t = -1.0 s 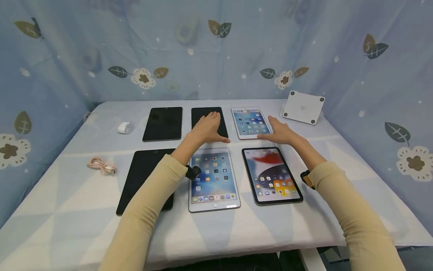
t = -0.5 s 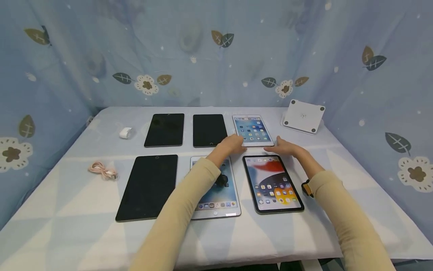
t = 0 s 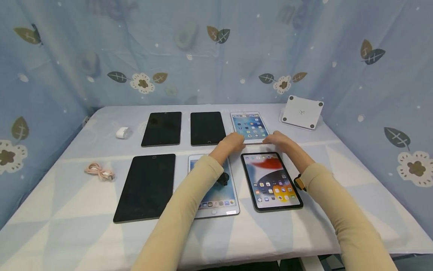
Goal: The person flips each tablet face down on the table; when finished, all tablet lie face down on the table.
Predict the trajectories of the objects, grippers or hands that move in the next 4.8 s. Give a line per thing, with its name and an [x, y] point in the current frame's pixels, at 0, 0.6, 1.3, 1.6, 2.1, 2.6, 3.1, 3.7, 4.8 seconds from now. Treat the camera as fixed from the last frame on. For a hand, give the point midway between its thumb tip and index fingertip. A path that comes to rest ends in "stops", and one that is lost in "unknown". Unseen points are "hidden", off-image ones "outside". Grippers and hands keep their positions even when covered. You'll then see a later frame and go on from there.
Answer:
gold tablet with white bezel: [250, 127] [257, 116] [254, 116] [252, 116] [245, 120] [241, 118] [253, 123] [256, 127] [257, 127]
left hand: [242, 145] [253, 143] [261, 118] [257, 112] [243, 122] [239, 126] [247, 134] [247, 144] [200, 138]
right hand: [267, 139] [275, 120] [264, 122] [259, 125] [246, 130] [245, 132] [257, 135] [260, 139] [224, 131]

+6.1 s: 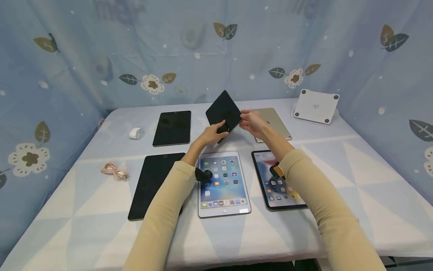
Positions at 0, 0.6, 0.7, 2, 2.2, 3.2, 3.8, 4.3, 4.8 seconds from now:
dark gray tablet with black screen: [223, 115] [228, 114] [226, 114] [212, 116] [213, 118] [224, 126] stops
left hand: [225, 126] [228, 118] [226, 113] [206, 122] [206, 124] [214, 141] [214, 140] [188, 128] [164, 135]
right hand: [239, 113] [236, 111] [232, 113] [216, 135] [218, 136] [229, 141] [230, 138] [212, 133] [189, 135]

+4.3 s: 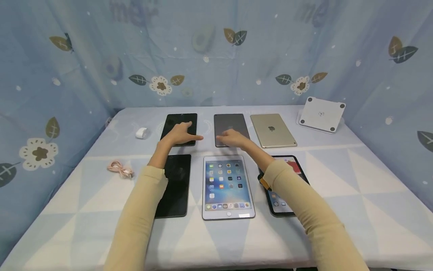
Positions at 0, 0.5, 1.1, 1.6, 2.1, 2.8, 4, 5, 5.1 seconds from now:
gray tablet with black screen: [179, 129] [179, 129] [179, 129] [180, 130] [184, 129] [181, 129] [190, 120] [184, 122] [183, 121]
left hand: [194, 130] [169, 136] [166, 141] [169, 142] [172, 145] [169, 142] [185, 137] [181, 124] [180, 122]
right hand: [218, 136] [195, 137] [190, 141] [186, 140] [178, 135] [195, 134] [195, 119] [180, 126] [180, 124]

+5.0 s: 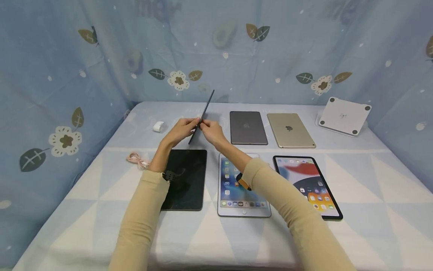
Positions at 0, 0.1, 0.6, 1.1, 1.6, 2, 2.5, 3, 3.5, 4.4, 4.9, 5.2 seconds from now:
large gray tablet with black screen: [183, 178] [183, 178] [183, 178] [183, 178] [183, 178] [183, 178] [183, 178] [183, 178] [182, 178] [190, 166] [203, 164] [207, 163]
left hand: [198, 119] [197, 118] [198, 117] [187, 115] [182, 122] [184, 131] [184, 133] [181, 149] [177, 172] [185, 159] [197, 157] [202, 156]
right hand: [198, 121] [197, 119] [199, 121] [199, 131] [200, 137] [202, 139] [202, 142] [205, 159] [201, 161] [206, 138] [214, 134] [218, 133]

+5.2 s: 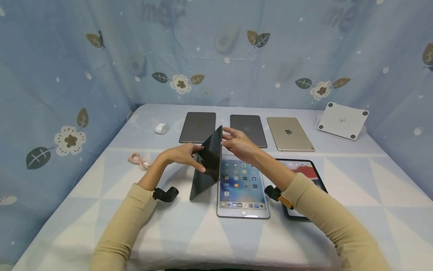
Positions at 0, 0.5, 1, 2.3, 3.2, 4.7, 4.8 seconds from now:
large gray tablet with black screen: [207, 164] [203, 163] [201, 164] [186, 163] [187, 173] stops
left hand: [202, 157] [202, 159] [200, 150] [176, 143] [171, 162] [221, 173] [221, 175]
right hand: [219, 135] [209, 135] [205, 142] [196, 173] [204, 179] [255, 161] [254, 164]

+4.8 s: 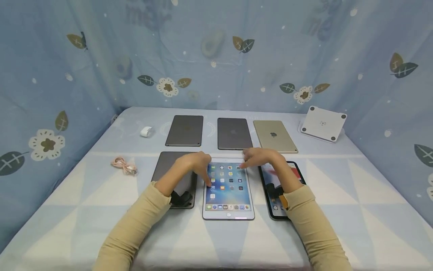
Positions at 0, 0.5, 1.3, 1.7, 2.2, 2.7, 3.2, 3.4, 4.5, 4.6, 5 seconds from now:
gold tablet with white bezel: [227, 187] [227, 186] [232, 176] [233, 173] [232, 172] [233, 173] [226, 173] [222, 174] [223, 184] stops
left hand: [207, 178] [208, 180] [217, 174] [222, 171] [227, 162] [230, 161] [223, 148] [215, 143] [204, 166] [205, 170] [204, 186]
right hand: [240, 166] [238, 159] [241, 143] [238, 139] [234, 139] [234, 141] [222, 146] [218, 154] [232, 174] [237, 178] [237, 184]

